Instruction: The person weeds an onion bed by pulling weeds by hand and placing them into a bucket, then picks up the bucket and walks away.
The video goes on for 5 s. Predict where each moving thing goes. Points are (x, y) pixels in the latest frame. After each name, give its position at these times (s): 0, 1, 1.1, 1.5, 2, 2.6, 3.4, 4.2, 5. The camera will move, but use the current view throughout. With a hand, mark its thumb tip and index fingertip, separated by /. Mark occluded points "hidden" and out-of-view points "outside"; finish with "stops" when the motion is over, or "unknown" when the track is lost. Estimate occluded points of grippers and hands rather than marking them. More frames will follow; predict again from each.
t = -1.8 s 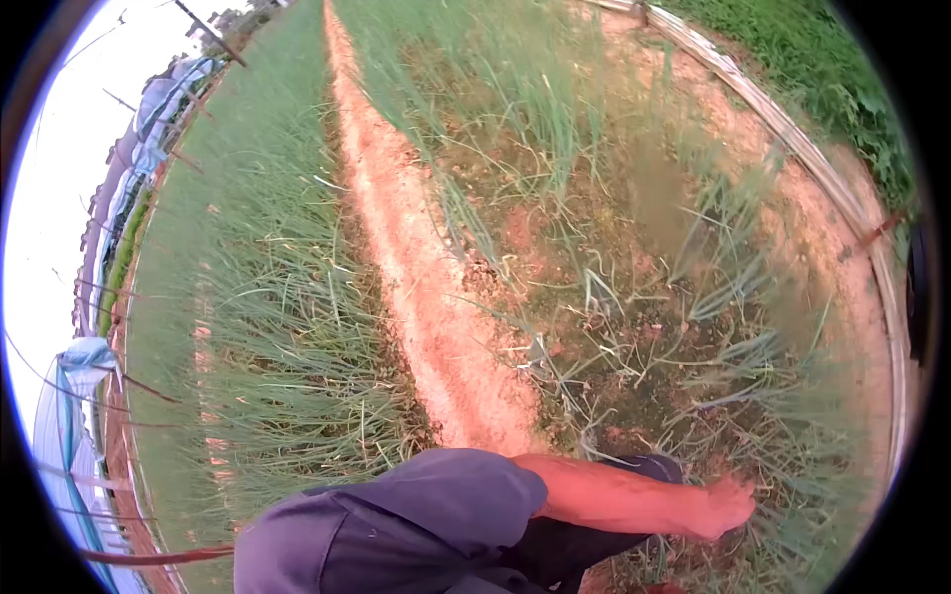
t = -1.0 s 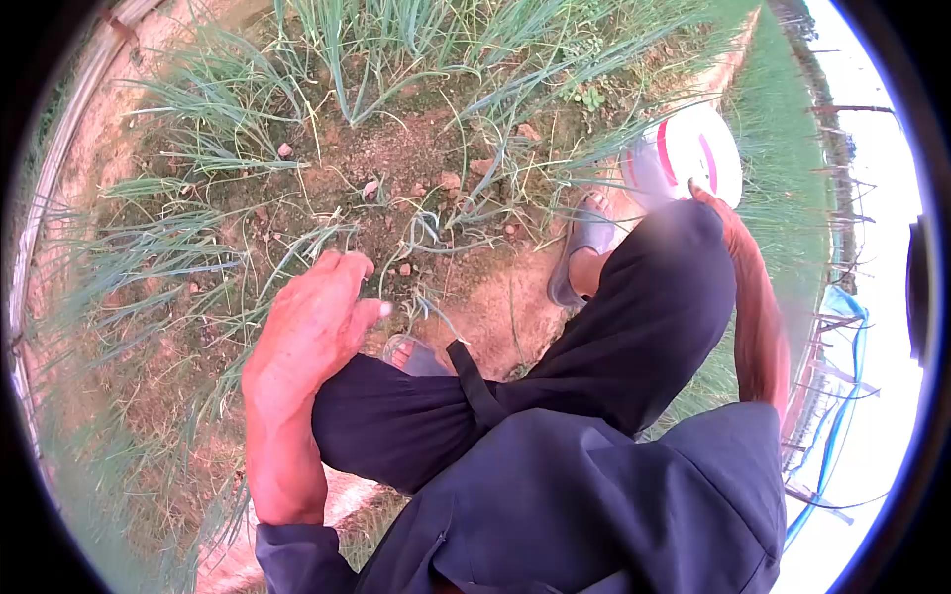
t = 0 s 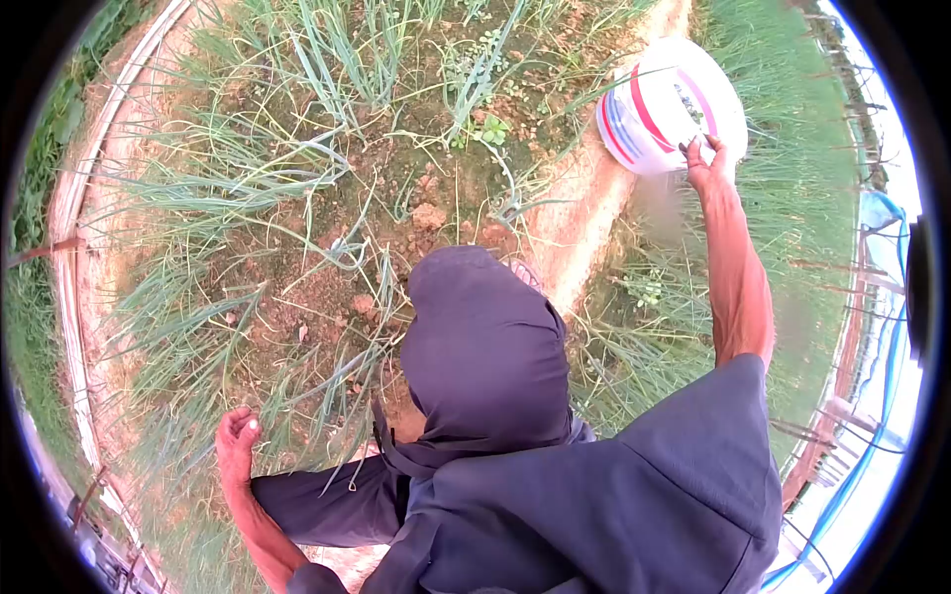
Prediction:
bunch of broadleaf weeds: (490, 131) (490, 131) (490, 131) (490, 131) (490, 131) (490, 131) (467, 137) (493, 168) (456, 144)
left hand: (253, 423)/(245, 411) (277, 477)/(274, 470) (285, 482)/(280, 475) (278, 480)/(275, 475) (270, 479)/(274, 469) (283, 476)/(284, 471) (285, 464)/(285, 458) (289, 461)/(288, 454) (292, 454)/(299, 451)
right hand: (709, 136)/(697, 136) (544, 101)/(541, 99) (546, 106)/(543, 101) (545, 101)/(546, 99) (538, 115)/(538, 112) (523, 100)/(525, 95) (467, 135)/(467, 129) (503, 156)/(504, 153) (455, 146)/(454, 136)

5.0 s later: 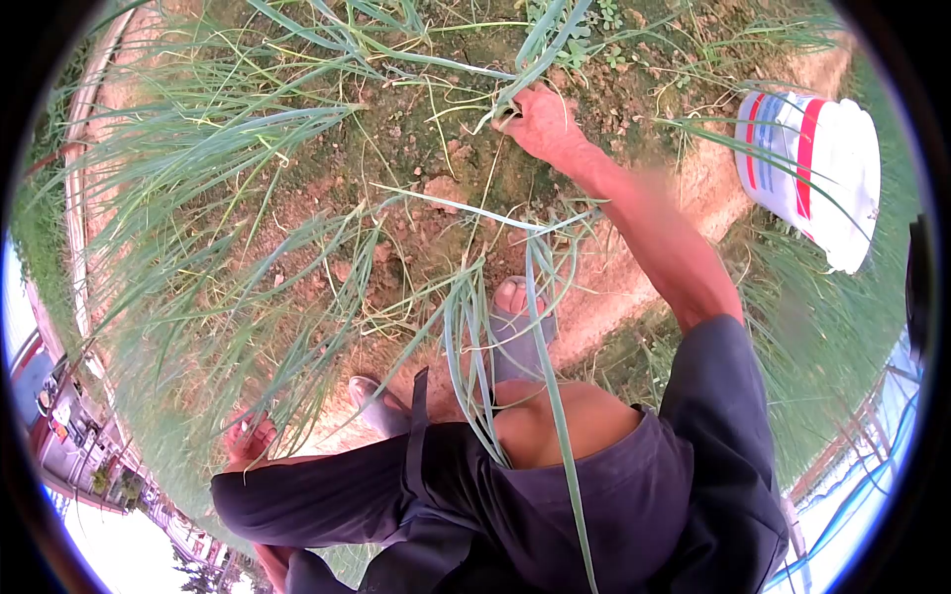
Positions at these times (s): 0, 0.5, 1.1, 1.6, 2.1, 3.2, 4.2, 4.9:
bunch of broadleaf weeds: (511, 110) (539, 113) (522, 183) (511, 212) (520, 163) hidden hidden hidden
left hand: (240, 413)/(248, 409) (243, 416)/(249, 405) (250, 421)/(252, 405) (247, 439)/(250, 423) (223, 419)/(224, 392) (193, 440)/(187, 436) (196, 375)/(212, 361) (197, 398)/(222, 375)
right hand: (507, 115)/(511, 98) (542, 120)/(553, 110) (548, 193)/(543, 183) (545, 218)/(538, 205) (544, 175)/(551, 164) (510, 350)/(492, 313) (702, 213)/(697, 209) (676, 130)/(678, 134)

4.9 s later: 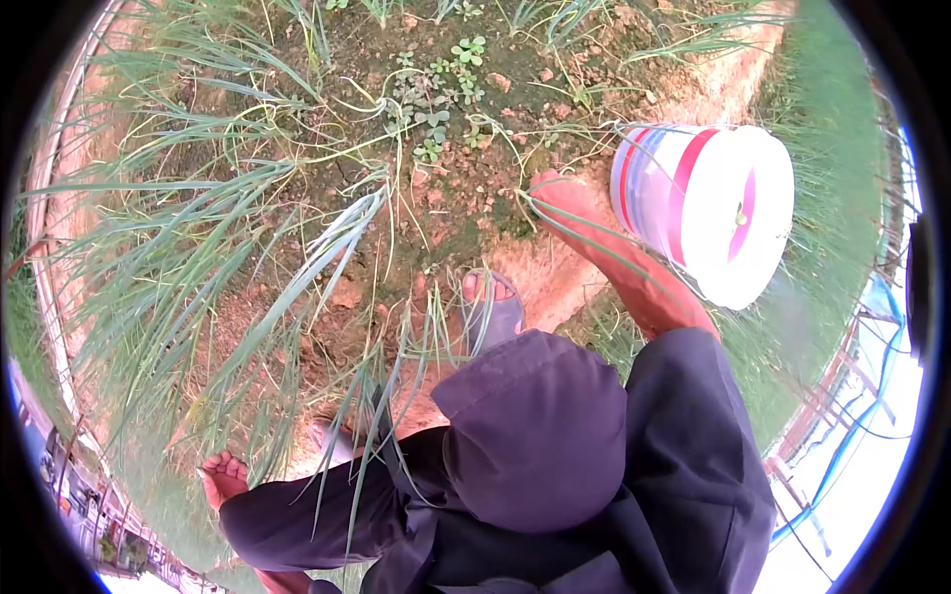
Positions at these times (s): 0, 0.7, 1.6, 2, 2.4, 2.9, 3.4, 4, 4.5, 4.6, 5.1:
bunch of broadleaf weeds: hidden hidden hidden hidden hidden hidden hidden (479, 64) (446, 59) (445, 59) (474, 79)
left hand: (203, 478)/(214, 457) (219, 493)/(229, 468) (216, 493)/(224, 471) (201, 474)/(208, 450) (204, 465)/(210, 441) (209, 455)/(215, 437) (206, 444)/(215, 433) (205, 454)/(215, 437) stops
right hand: (538, 201)/(542, 202) (554, 142)/(558, 134) (557, 110)/(560, 116) (538, 120)/(549, 118) (540, 110)/(551, 105) (577, 90)/(587, 92) (597, 29)/(594, 37) (483, 62)/(480, 59) (456, 75)/(456, 74) (455, 75)/(456, 74) (474, 60)/(482, 71)

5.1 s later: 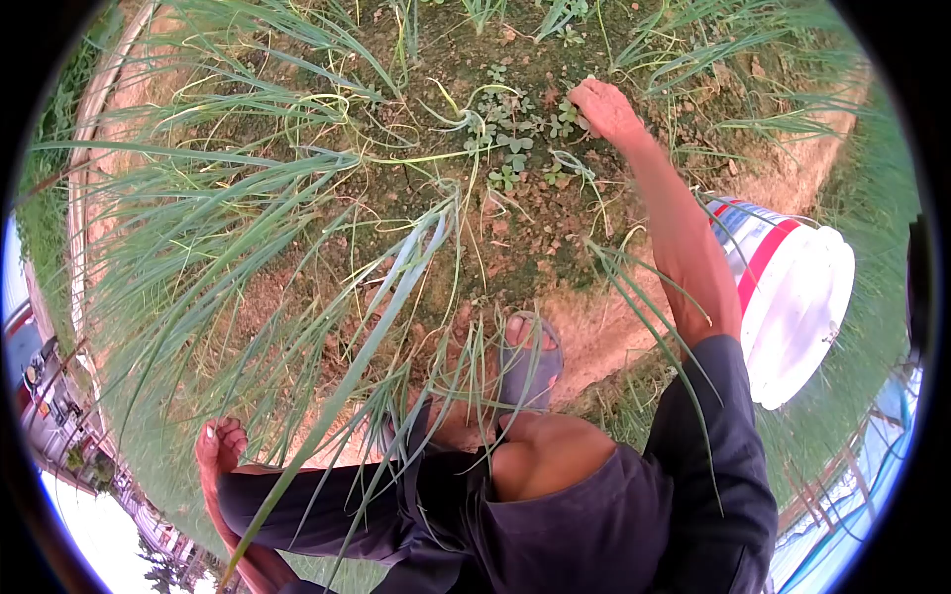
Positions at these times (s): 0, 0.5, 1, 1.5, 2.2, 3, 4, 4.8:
bunch of broadleaf weeds: (568, 113) (535, 109) (530, 80) (503, 86) (522, 94) (507, 100) hidden (499, 68)
left hand: (207, 432)/(220, 420) (207, 425)/(223, 415) (212, 425)/(225, 414) (212, 416)/(227, 404) (220, 428)/(229, 416) (224, 429)/(232, 415) stops
right hand: (572, 93)/(576, 106) (540, 133)/(543, 131) (526, 101)/(531, 95) (512, 112)/(508, 108) (525, 102)/(532, 103) (517, 114)/(521, 115) (492, 117)/(497, 115) (512, 91)/(501, 82)

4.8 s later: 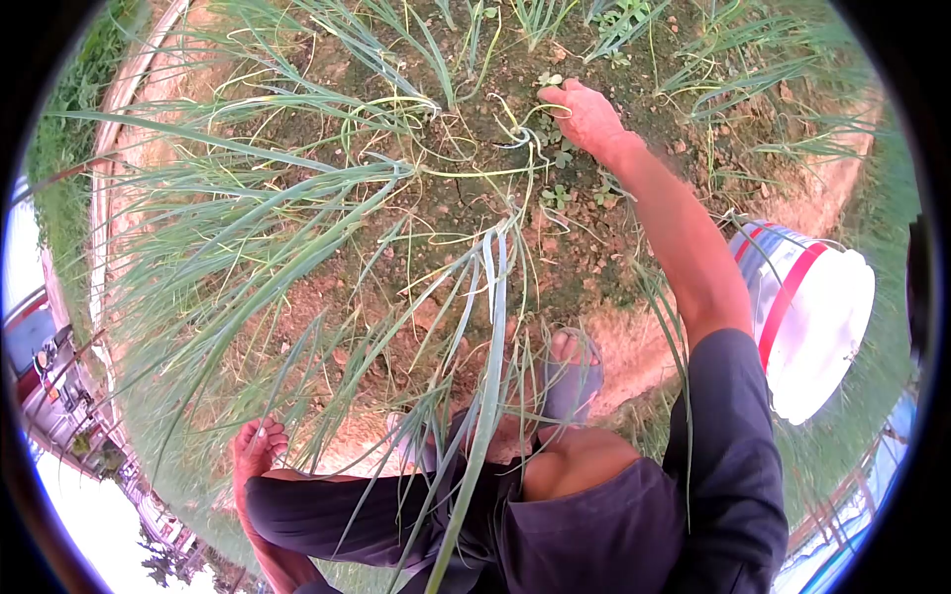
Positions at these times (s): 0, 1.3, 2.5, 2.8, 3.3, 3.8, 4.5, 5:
bunch of broadleaf weeds: (551, 86) (640, 173) (602, 173) (575, 262) (569, 258) (562, 254) (818, 373) hidden
left hand: (260, 430)/(268, 421) (265, 417)/(271, 412) (267, 419)/(274, 410) (268, 419)/(275, 411) (265, 420)/(266, 409) (332, 522)/(310, 465) (400, 293)/(386, 293) (435, 245)/(411, 243)
right hand: (564, 110)/(553, 101) (640, 157)/(633, 150) (591, 186)/(603, 186) (568, 211)/(573, 191) (547, 206)/(545, 200) (554, 215)/(558, 205) (849, 353)/(857, 343) (632, 80)/(633, 68)

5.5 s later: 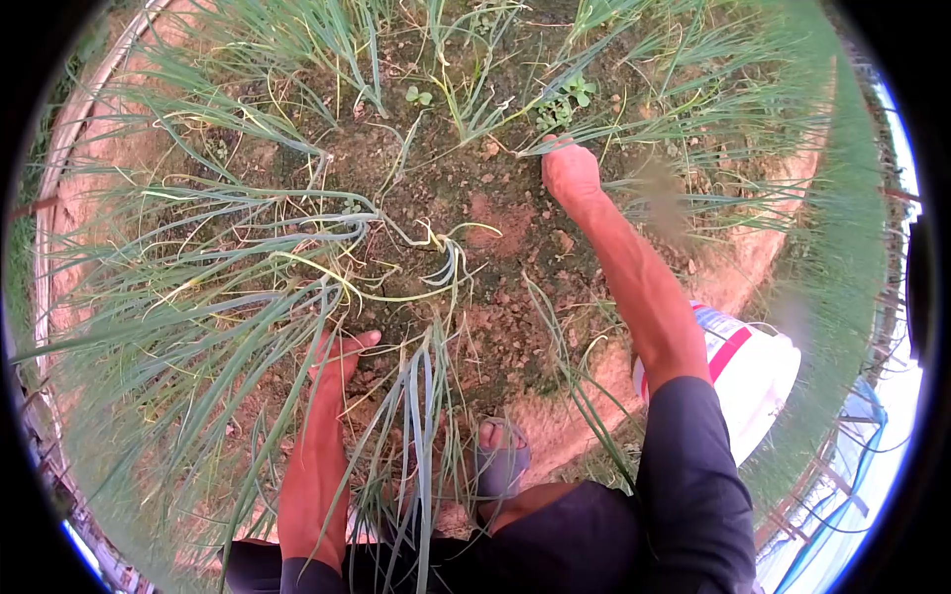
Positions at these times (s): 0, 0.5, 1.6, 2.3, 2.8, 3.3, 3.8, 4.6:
clump of round-leaved weeds: (565, 102) (569, 96) (561, 110) (601, 276) (570, 273) (570, 178) (557, 198) (530, 239)
left hand: (378, 336)/(339, 345) (379, 336)/(336, 314) (378, 337)/(334, 315) (377, 337)/(333, 326) (375, 338)/(333, 311) (375, 339)/(335, 310) (372, 337)/(344, 319) (378, 334)/(342, 301)
right hand: (552, 159)/(555, 147) (549, 128)/(551, 124) (563, 99)/(572, 99) (548, 247)/(564, 243) (560, 209)/(561, 214) (564, 127)/(568, 126) (544, 103)/(550, 104) (520, 187)/(523, 190)

